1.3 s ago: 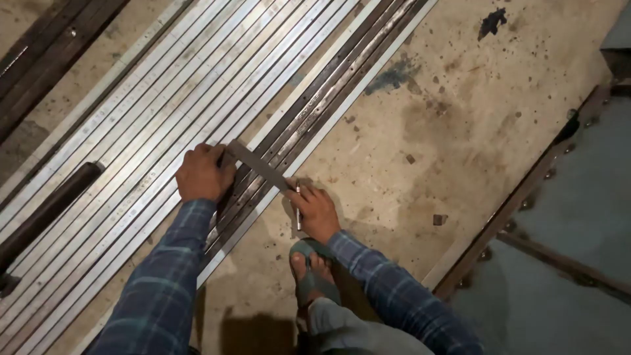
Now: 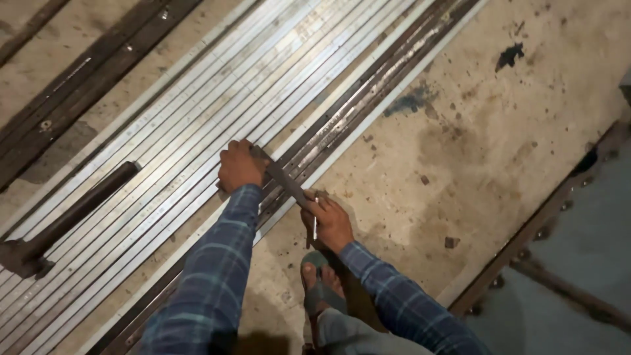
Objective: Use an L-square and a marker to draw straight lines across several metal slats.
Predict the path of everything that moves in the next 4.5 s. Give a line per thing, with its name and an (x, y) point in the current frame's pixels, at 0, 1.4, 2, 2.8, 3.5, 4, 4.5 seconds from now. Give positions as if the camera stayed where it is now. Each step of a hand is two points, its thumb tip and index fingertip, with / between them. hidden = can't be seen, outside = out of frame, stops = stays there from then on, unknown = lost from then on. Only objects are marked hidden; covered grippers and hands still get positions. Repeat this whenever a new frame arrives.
silver and black marker pen: (315, 219) (319, 214) (320, 212) (326, 190) (290, 165) (287, 166) (302, 163)
left hand: (268, 161)/(250, 146) (271, 160)/(253, 147) (269, 158)/(255, 144) (296, 194)/(263, 161) (285, 195)/(267, 163) (275, 190)/(265, 163) (287, 184)/(284, 179)
right hand: (312, 214)/(306, 202) (308, 209)/(311, 202) (308, 208)/(311, 198) (317, 184)/(316, 170) (277, 170)/(278, 160) (277, 171)/(276, 162) (289, 176)/(288, 164)

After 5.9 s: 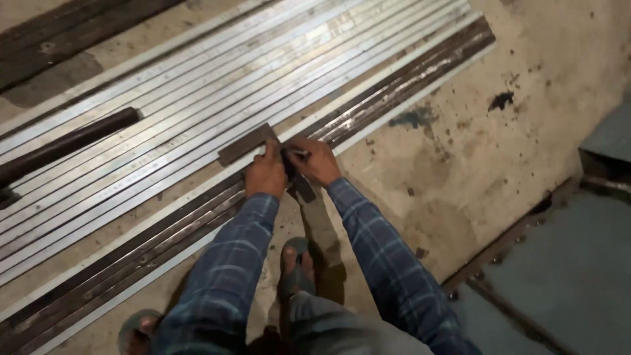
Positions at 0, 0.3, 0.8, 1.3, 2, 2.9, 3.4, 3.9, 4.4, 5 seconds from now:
silver and black marker pen: (298, 152) (308, 152) (301, 155) (300, 155) (306, 160) (301, 158) (306, 163) stops
left hand: (277, 161)/(272, 142) (287, 176)/(272, 139) (280, 170)/(273, 140) (282, 173)/(273, 141) (289, 177)/(270, 146) (286, 177)/(271, 144) (292, 178)/(271, 144) stops
right hand: (289, 154)/(286, 144) (296, 153)/(298, 145) (293, 157)/(294, 148) (293, 157)/(293, 148) (297, 161)/(298, 151) (295, 163)/(294, 155) stops

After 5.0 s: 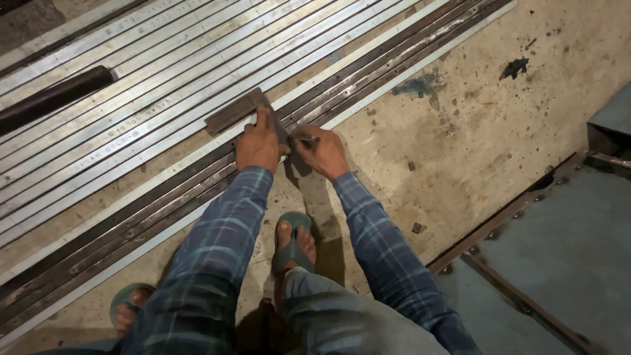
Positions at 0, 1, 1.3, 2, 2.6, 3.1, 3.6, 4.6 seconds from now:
metal L-square: (272, 114) (293, 111) (298, 110) (321, 96) (322, 79) (321, 77) (322, 78) (324, 73)
silver and black marker pen: (305, 138) (310, 164) (314, 166) (347, 149) (347, 141) (345, 142) (339, 145) (346, 140)
left hand: (290, 154)/(266, 113) (275, 128)/(273, 88) (256, 107)/(254, 83) (278, 96)/(271, 75) (286, 82)/(278, 60) (299, 74)/(294, 48) (315, 73)/(303, 43) (312, 71)/(298, 43)
right hand: (295, 140)/(295, 131) (303, 168)/(315, 144) (308, 166)/(321, 147) (339, 141)/(350, 130) (340, 129)/(349, 120) (337, 130)/(347, 123) (331, 132)/(341, 126) (339, 126)/(349, 121)

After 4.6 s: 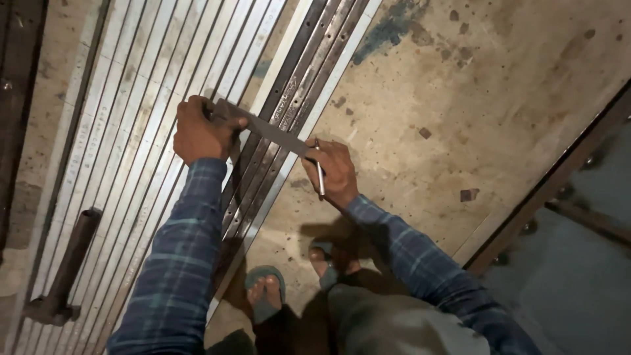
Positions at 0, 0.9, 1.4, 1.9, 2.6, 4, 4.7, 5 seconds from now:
metal L-square: (252, 122) (252, 121) (251, 120) (242, 118) (237, 116) (240, 115) stops
silver and black marker pen: (319, 172) (319, 167) (330, 153) (266, 121) (258, 120) (265, 121) (260, 114) (288, 107)
left hand: (246, 121)/(212, 111) (244, 119)/(207, 107) (244, 118)/(202, 105) (240, 121)/(201, 111) (240, 123)/(200, 109) stops
right hand: (305, 160)/(309, 153) (304, 159)/(309, 150) (316, 138)/(312, 122) (257, 127)/(253, 115) (253, 128)/(247, 116) (261, 127)/(255, 116) (259, 123)/(254, 117) (274, 116)/(271, 108)

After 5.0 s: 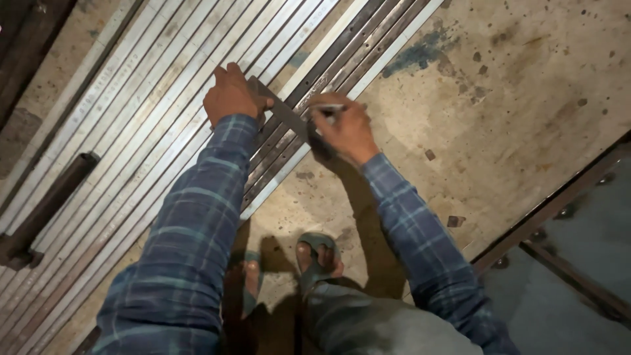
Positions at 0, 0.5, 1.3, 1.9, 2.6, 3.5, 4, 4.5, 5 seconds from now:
metal L-square: (279, 106) (277, 106) (277, 108) (279, 104) (278, 105) (275, 104) (277, 104) (279, 101) (293, 94)
silver and black marker pen: (329, 107) (314, 117) (309, 117) (334, 128) (319, 122) (319, 128) (320, 129) (334, 128) (330, 161)
right hand: (315, 112)/(313, 103) (306, 123)/(302, 112) (304, 122)/(300, 111) (321, 132)/(319, 122) (312, 129)/(310, 117) (312, 130)/(310, 118) (313, 131)/(310, 122) (324, 131)/(323, 119) (321, 151)/(329, 133)

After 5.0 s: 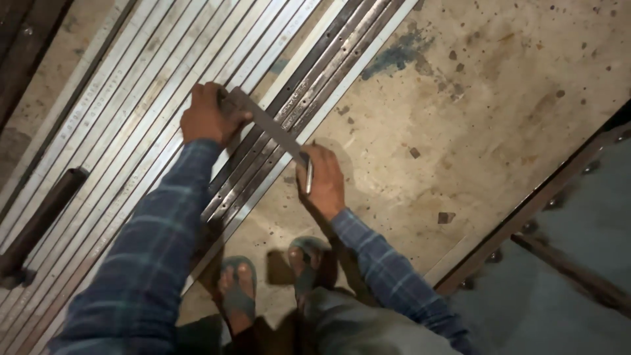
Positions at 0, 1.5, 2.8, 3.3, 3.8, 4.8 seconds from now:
metal L-square: (260, 115) (265, 50) (277, 43) outside stops
silver and black marker pen: (309, 176) (331, 113) (341, 114) hidden hidden hidden
left hand: (249, 116)/(219, 100) (252, 57)/(233, 37) (258, 50)/(240, 27) unknown
right hand: (300, 167)/(305, 148) (335, 110)/(318, 82) (330, 107)/(333, 84) (402, 74)/(422, 54) (387, 88)/(398, 78) (456, 86)/(484, 70)

